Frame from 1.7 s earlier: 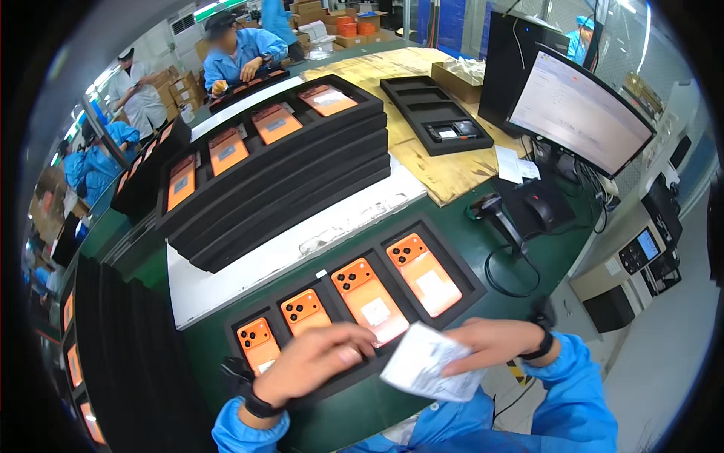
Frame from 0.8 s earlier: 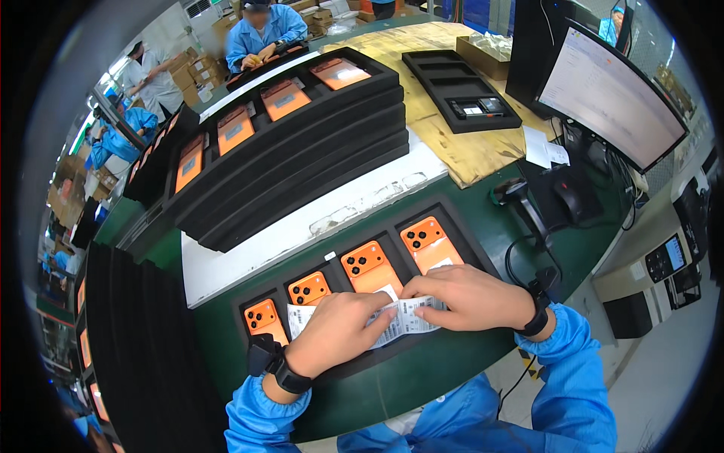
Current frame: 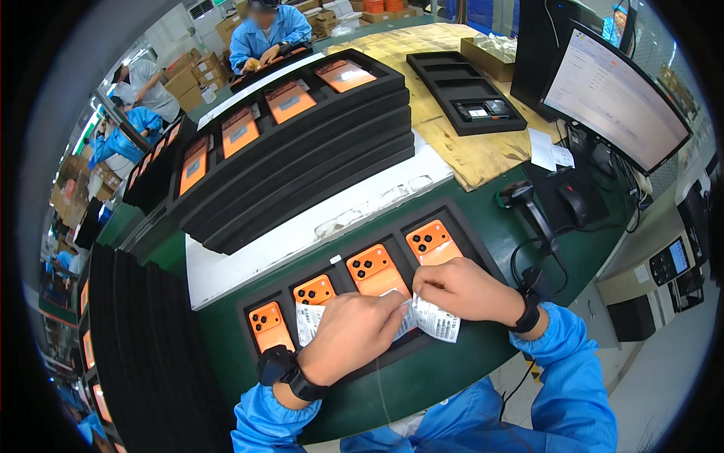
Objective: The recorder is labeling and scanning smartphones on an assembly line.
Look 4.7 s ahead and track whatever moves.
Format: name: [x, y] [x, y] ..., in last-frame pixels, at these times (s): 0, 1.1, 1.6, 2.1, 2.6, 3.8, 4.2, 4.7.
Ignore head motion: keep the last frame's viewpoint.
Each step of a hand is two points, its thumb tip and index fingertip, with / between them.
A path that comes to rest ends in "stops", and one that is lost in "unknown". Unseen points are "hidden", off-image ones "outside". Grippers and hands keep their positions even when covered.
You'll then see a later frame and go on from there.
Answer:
white barcode label strip: [353, 320] [405, 328] [401, 330] [402, 302] [382, 342] [396, 340] [397, 342] [377, 349]
white barcode label: [436, 319] [435, 231] [431, 225] hidden hidden [448, 268] [422, 252] [390, 265]
orange smartphone: [434, 248] [430, 264] [430, 260] [436, 256] stops
orange smartphone: [378, 276] [378, 276] [378, 276] [378, 276] [378, 276] [378, 276] [336, 281] [313, 294]
left hand: [407, 312]/[398, 310] [441, 301]/[440, 292] [445, 299]/[443, 290] [408, 307]/[390, 298] [390, 328]/[383, 322] [404, 315]/[397, 310] [413, 319]/[411, 311] [388, 335]/[385, 325]
right hand: [421, 296]/[425, 290] [450, 243]/[446, 226] [440, 261]/[430, 235] [431, 303]/[435, 291] [404, 316]/[402, 310] [459, 252]/[455, 242] [444, 248]/[437, 238] [401, 287]/[395, 256]

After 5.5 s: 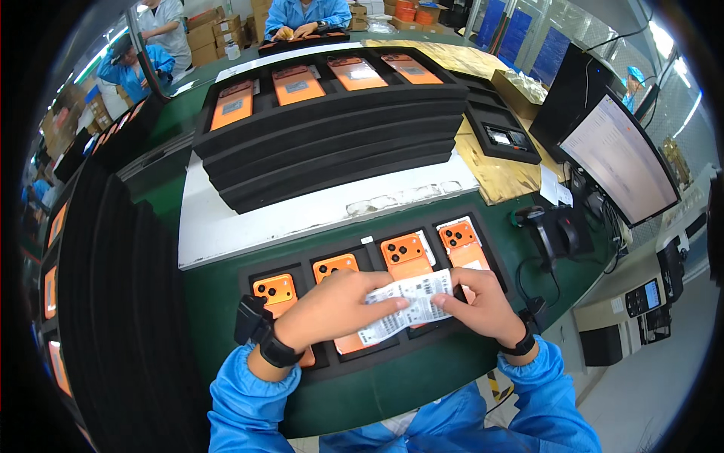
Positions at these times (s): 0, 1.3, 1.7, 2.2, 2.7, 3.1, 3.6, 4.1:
white barcode label strip: [405, 306] [388, 311] [369, 336] [362, 337] [360, 337] [363, 325] [359, 296] [348, 297]
orange smartphone: [344, 297] [344, 297] [342, 284] [327, 275] [326, 270] [342, 290] [342, 302] [342, 302]
white barcode label: hidden [437, 294] [421, 271] [356, 267] [350, 263] [361, 268] hidden hidden
left hand: [405, 301]/[397, 297] [389, 297]/[379, 294] [380, 322]/[375, 319] [356, 319]/[351, 319] [355, 319]/[349, 318] [360, 315]/[362, 311] [306, 253]/[309, 261] [269, 241]/[268, 244]
right hand: [432, 304]/[442, 300] [442, 277]/[442, 275] [432, 257]/[425, 249] [372, 287]/[361, 257] [359, 313]/[346, 277] [377, 273]/[366, 248] [367, 297]/[352, 260] [376, 289]/[359, 276]

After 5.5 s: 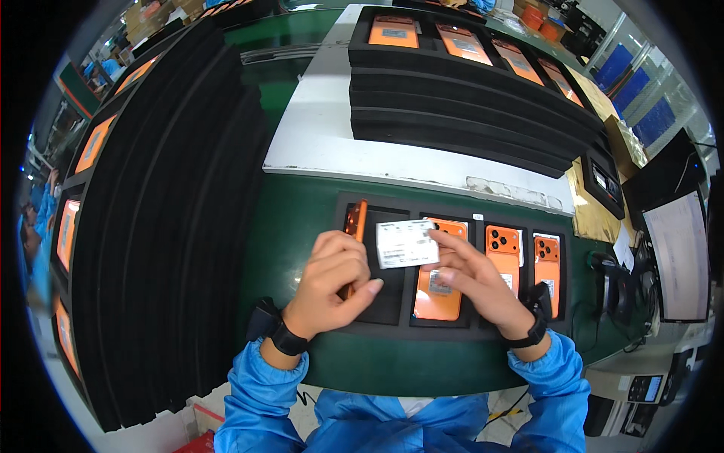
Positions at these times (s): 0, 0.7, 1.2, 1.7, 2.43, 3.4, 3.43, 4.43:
white barcode label strip: [406, 243] [384, 229] hidden hidden hidden hidden hidden hidden
orange smartphone: [546, 270] [546, 270] [546, 270] [561, 280] [571, 80] [600, 82] stops
orange smartphone: [502, 260] [502, 260] [502, 260] [515, 278] [527, 59] [555, 54] stops
orange smartphone: [440, 274] [440, 274] [440, 274] [460, 275] [465, 40] [502, 25] stops
orange smartphone: [356, 240] [359, 239] [373, 262] [371, 261] [395, 28] [421, 4] stops
black foam tray: [473, 272] [473, 272] [477, 270] [487, 277] [499, 52] [528, 41] stops
black foam tray with four orange phones: [79, 187] [79, 187] [79, 187] [79, 187] [79, 187] [79, 187] [79, 187] [112, 160]
left hand: [377, 284]/[359, 288] [376, 284]/[358, 288] [337, 294]/[331, 260] [323, 312]/[314, 273] [360, 53]/[348, 36] [114, 422]/[96, 404] [96, 397]/[76, 378] [80, 349]/[79, 319]
right hand: [440, 272]/[430, 233] [376, 282]/[379, 231] [561, 290]/[571, 264] [577, 313]/[578, 291] [596, 108]/[585, 103] [491, 116]/[476, 108] [460, 131]/[443, 125] [338, 378]/[311, 348]

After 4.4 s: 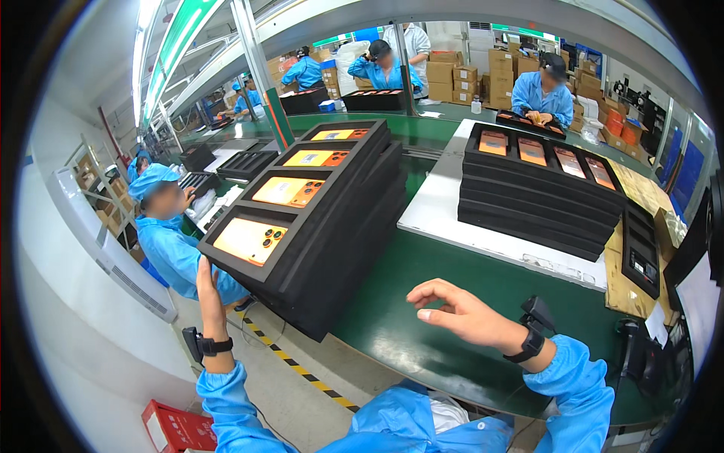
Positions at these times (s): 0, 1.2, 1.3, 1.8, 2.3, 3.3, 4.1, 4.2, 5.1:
black foam tray with four orange phones: [302, 173] [298, 175] [313, 172] [313, 176] [331, 179] [339, 183] [398, 203] [436, 231] [514, 338]
left hand: [197, 261]/[204, 249] [198, 251]/[208, 240] [208, 254]/[213, 239] [215, 274]/[216, 255] [278, 327]/[256, 296] [346, 342]/[292, 284] [374, 294]/[387, 275] [370, 276]/[399, 261] [394, 321]/[411, 315]
right hand: [420, 318]/[410, 302] [308, 335]/[309, 305] [321, 333]/[328, 295] [317, 336]/[345, 265] [381, 326]/[409, 255] [450, 265]/[442, 252] [521, 253]/[508, 236] [559, 291]/[538, 279] [603, 348]/[589, 347]

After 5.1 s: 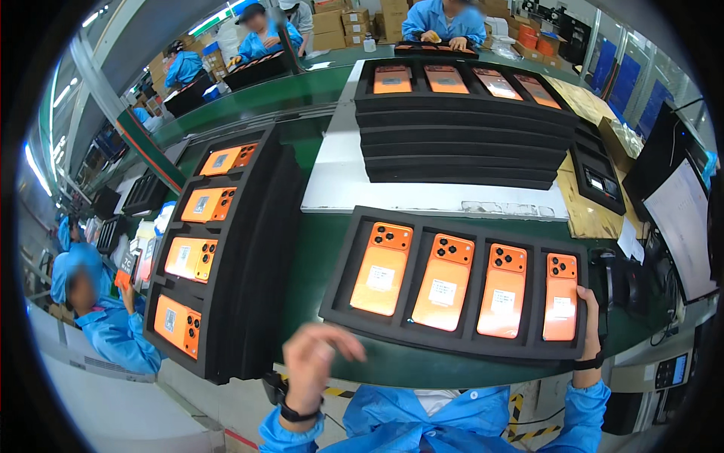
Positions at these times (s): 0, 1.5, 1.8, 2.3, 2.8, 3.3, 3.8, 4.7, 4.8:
black foam tray with four orange phones: [475, 288] [474, 283] [475, 285] [470, 291] [464, 294] [468, 296] [437, 288] [485, 282] [485, 282]
black handheld barcode scanner: [605, 272] [605, 272] [605, 272] [605, 272] [605, 272] [605, 272] [605, 272] [610, 286] [607, 294]
left hand: [327, 351]/[345, 331] [340, 276]/[341, 252] [340, 276]/[343, 252] [328, 281]/[334, 257] [312, 287]/[327, 270] [318, 310]/[329, 290] [307, 311]/[318, 292] [302, 375]/[276, 358] [293, 375]/[266, 363]
right hand: [581, 288]/[563, 286] [585, 288]/[575, 269] [586, 292]/[576, 272] [580, 307]/[577, 283] [567, 312]/[563, 290] [571, 298]/[563, 277] [561, 285]/[551, 266] [603, 302]/[606, 277] [601, 314]/[605, 286]

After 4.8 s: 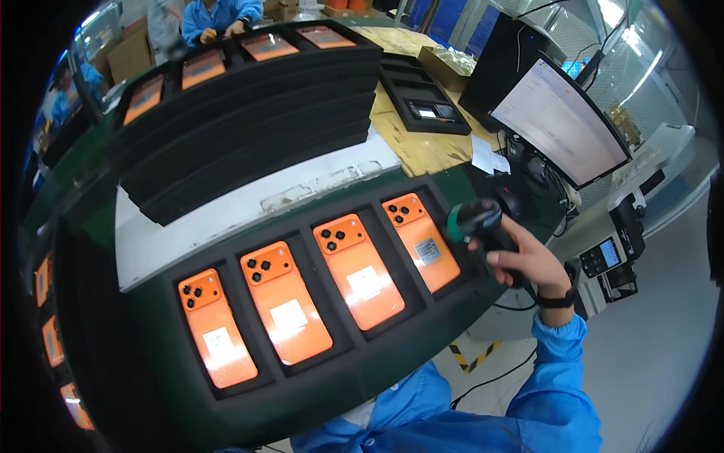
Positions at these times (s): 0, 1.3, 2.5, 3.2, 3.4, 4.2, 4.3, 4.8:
orange smartphone: [326, 37] [326, 37] [326, 37] [326, 37] [326, 37] [332, 58] [312, 74] [175, 96]
orange smartphone: [268, 46] [268, 46] [268, 46] [268, 46] [268, 46] [266, 53] [249, 60] [190, 52]
orange smartphone: [204, 68] [204, 68] [204, 68] [204, 68] [204, 68] [205, 54] [200, 52] [211, 25]
orange smartphone: [144, 100] [144, 100] [144, 100] [144, 100] [144, 100] [167, 66] [174, 56] [248, 10]
black foam tray: [235, 57] [235, 57] [235, 57] [235, 57] [235, 57] [234, 54] [223, 55] [196, 42]
stack of black foam trays: [251, 128] [251, 128] [251, 128] [251, 128] [251, 128] [245, 116] [237, 117] [205, 112]
black handheld barcode scanner: [484, 230] [260, 335] [469, 206] hidden hidden hidden hidden hidden
left hand: outside outside [144, 268]/[155, 263] [191, 237]/[194, 224] [190, 232]/[188, 214] [176, 148]/[182, 152] [171, 136]/[177, 134] [129, 163]/[144, 166]
right hand: [487, 254]/[477, 219] [304, 369]/[263, 290] [469, 218]/[475, 183] [336, 179]/[323, 161] [331, 178]/[317, 157] [374, 118]/[370, 109] [352, 111]/[345, 111] [219, 189]/[248, 151]

